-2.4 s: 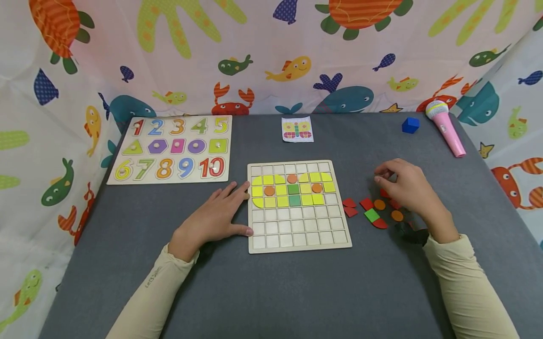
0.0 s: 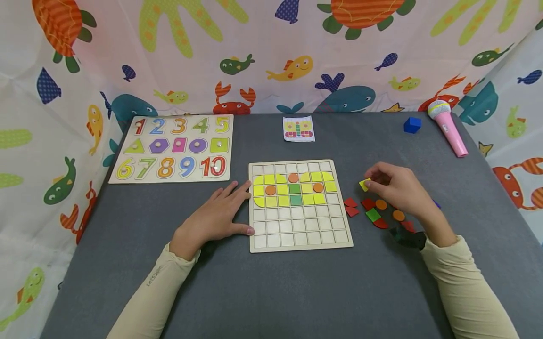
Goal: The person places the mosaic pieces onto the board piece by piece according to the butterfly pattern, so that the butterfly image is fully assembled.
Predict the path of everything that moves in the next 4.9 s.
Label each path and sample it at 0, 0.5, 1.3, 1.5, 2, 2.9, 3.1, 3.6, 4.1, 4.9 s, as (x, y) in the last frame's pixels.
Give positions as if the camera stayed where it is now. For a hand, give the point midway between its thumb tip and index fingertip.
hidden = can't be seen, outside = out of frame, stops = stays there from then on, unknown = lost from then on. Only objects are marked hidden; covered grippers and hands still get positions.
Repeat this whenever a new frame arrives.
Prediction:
yellow quarter-circle tile: (365, 185) (340, 193) (331, 198) stops
right hand: (365, 182) (343, 191) (332, 195) (332, 196) (327, 192) (333, 192) (342, 189) (368, 184) (352, 201) (354, 196)

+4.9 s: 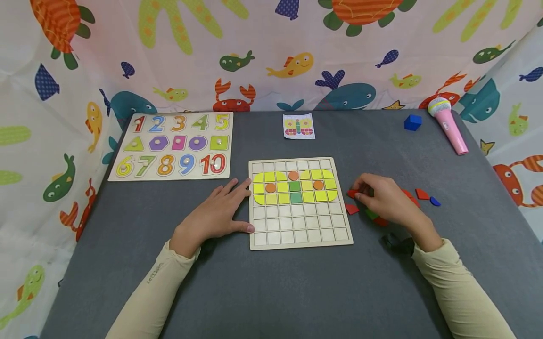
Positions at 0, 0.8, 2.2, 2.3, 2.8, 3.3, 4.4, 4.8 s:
red quarter-circle tile: (352, 193) (328, 184) (259, 214) stops
right hand: (354, 194) (328, 183) (263, 211) (263, 211) (267, 210) (298, 206) (363, 198) (368, 202)

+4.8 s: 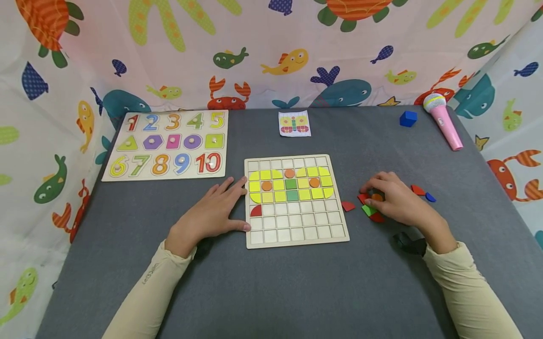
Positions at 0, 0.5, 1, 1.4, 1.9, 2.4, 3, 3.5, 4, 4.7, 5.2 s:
red square tile: (363, 198) (365, 199) (366, 197) (350, 193) (318, 192) (290, 195) (269, 207) stops
right hand: (364, 198) (366, 200) (367, 197) (352, 191) (321, 191) (294, 194) (271, 205) (270, 208) (272, 207) (308, 195) (340, 185)

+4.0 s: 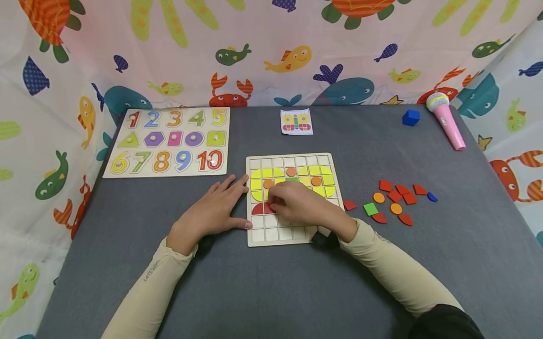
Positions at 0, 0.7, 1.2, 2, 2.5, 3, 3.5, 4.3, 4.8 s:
red square tile: (385, 186) (385, 186) (385, 186) (385, 186) (385, 184) (380, 184) (361, 182) (323, 182) (299, 194)
right hand: (274, 205) (310, 194) (342, 183) (382, 176) (384, 184) (381, 183) (361, 181) (325, 182) (302, 194)

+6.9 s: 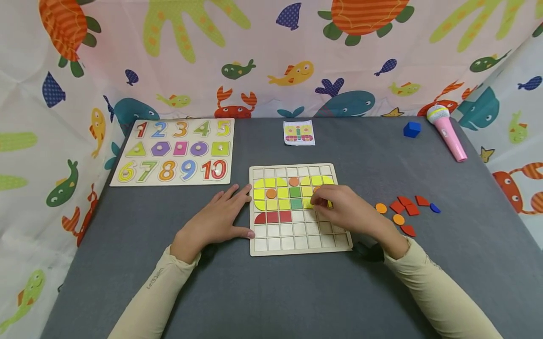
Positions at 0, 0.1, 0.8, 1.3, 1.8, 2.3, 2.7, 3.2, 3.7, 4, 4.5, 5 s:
green square tile: (373, 219) (373, 219) (373, 219) (373, 219) (372, 219) (366, 207) (348, 202) (327, 203) (311, 207) (303, 211) (297, 215) (298, 215)
right hand: (314, 208) (320, 207) (361, 206) (374, 220) (369, 219) (369, 207) (351, 201) (331, 201) (314, 204) (306, 208) (300, 213) (299, 215)

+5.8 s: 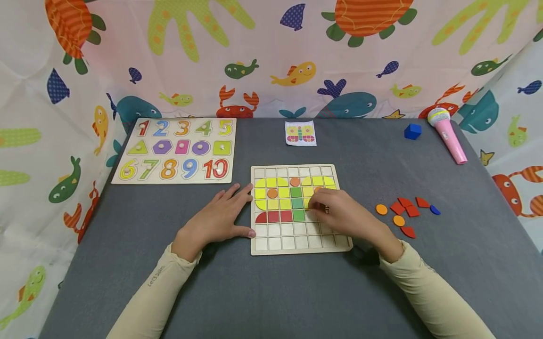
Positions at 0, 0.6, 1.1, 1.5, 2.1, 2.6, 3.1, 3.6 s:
right hand: (312, 212) (343, 204) (361, 206) (350, 216) (351, 216) (370, 206) (386, 205) (395, 207)

